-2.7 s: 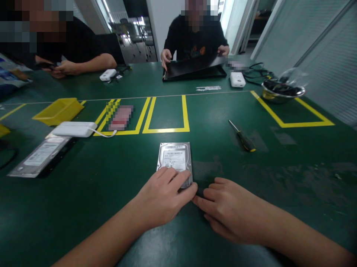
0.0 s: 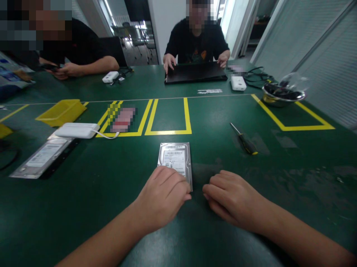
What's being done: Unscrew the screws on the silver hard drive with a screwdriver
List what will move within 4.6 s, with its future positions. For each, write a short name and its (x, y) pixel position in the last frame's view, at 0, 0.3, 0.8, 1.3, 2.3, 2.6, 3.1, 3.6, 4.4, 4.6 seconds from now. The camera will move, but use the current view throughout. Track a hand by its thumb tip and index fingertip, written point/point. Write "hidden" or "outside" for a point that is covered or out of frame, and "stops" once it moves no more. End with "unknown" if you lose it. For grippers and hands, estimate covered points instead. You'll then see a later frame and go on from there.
left hand: (187, 193)/(188, 193) (163, 165)/(165, 169) (159, 160)/(163, 159) (160, 160)/(164, 161) (162, 161)/(162, 166) (164, 166)/(165, 166) (168, 173)/(174, 171) (175, 180)/(180, 178) (195, 198)/(200, 200) (195, 198)/(199, 200)
right hand: (209, 197)/(209, 200) (207, 195)/(199, 188) (208, 200)/(191, 176) (208, 200)/(193, 180) (210, 203)/(194, 188) (210, 203)/(194, 188) (211, 204)/(193, 189) (211, 205)/(193, 190) (214, 196)/(201, 184) (217, 192)/(205, 181)

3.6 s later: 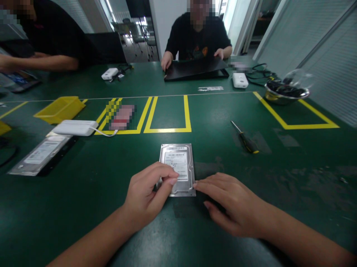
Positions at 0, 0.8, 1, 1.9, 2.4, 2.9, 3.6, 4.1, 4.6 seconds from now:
left hand: (173, 179)/(178, 177) (193, 198)/(198, 200) (194, 197)/(198, 199) (195, 195)/(197, 198) (193, 197)/(197, 198) stops
right hand: (210, 204)/(191, 189) (213, 195)/(200, 183) (216, 192)/(204, 180) (220, 187)/(211, 177) (223, 183)/(213, 173) (228, 172)/(222, 162) (245, 149)/(251, 146) stops

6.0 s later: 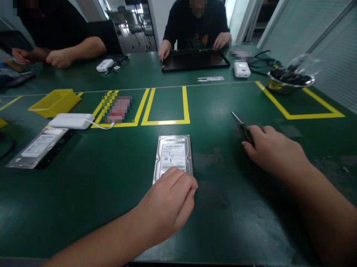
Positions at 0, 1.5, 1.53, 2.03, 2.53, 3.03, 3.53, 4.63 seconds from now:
black and yellow screwdriver: (246, 131) (245, 131) (245, 131) (253, 124) (262, 123) (229, 166) (225, 166) (222, 168)
left hand: (191, 191)/(195, 194) (190, 185)/(192, 187) stops
right hand: (244, 141)/(251, 136) (243, 141)/(250, 135) (244, 141)/(250, 135) (259, 130)/(262, 126) (295, 110)/(281, 104) (254, 154)/(253, 149) (250, 161)/(249, 147) (247, 165)/(245, 149)

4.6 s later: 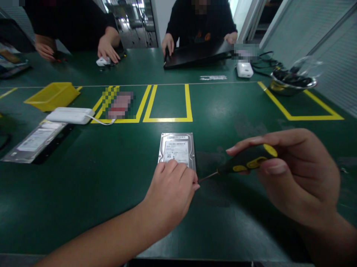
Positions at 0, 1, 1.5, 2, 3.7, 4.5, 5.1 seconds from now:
black and yellow screwdriver: (236, 164) (220, 177) (208, 186) (208, 176) hidden (206, 179) (206, 180)
silver hard drive: (177, 158) (170, 164) stops
left hand: (196, 183)/(193, 183) (194, 185)/(193, 184) (193, 185)/(191, 180) (193, 185)/(186, 178) (167, 156)/(157, 162) stops
right hand: (259, 162)/(259, 146) (244, 186)/(225, 166) (219, 200)/(209, 194) (238, 188)/(216, 197) unknown

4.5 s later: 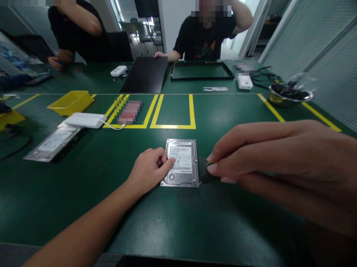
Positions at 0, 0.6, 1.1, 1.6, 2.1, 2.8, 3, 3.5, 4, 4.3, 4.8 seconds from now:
left hand: (172, 160)/(163, 166) (172, 160)/(163, 166) (172, 160)/(163, 166) (172, 160)/(161, 163) (171, 160)/(162, 162) (157, 156)/(160, 156) stops
right hand: (231, 175)/(221, 183) (230, 178)/(223, 191) (224, 179)/(210, 179) (221, 178)/(209, 174) (225, 176)/(209, 173) (227, 176)/(213, 175) (233, 177)/(215, 175) (231, 178)/(211, 176) (237, 177)/(214, 177) (233, 177)/(219, 176) (227, 175)/(207, 170)

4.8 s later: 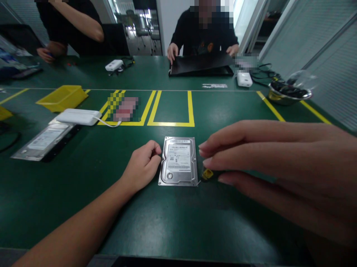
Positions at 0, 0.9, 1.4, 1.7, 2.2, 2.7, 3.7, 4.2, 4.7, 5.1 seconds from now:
black and yellow screwdriver: (208, 174) (208, 171) (217, 166) (219, 163) (209, 167) (210, 162) (210, 166) (211, 162) (209, 168) (208, 169)
right hand: (230, 178)/(208, 173) (232, 174)/(210, 175) (206, 172)/(230, 166) (202, 167)/(230, 166) (230, 166)/(213, 171) (210, 163)/(208, 158) (215, 172)/(212, 164) (206, 169)/(210, 159) (211, 171)/(222, 164) (213, 174)/(211, 169)

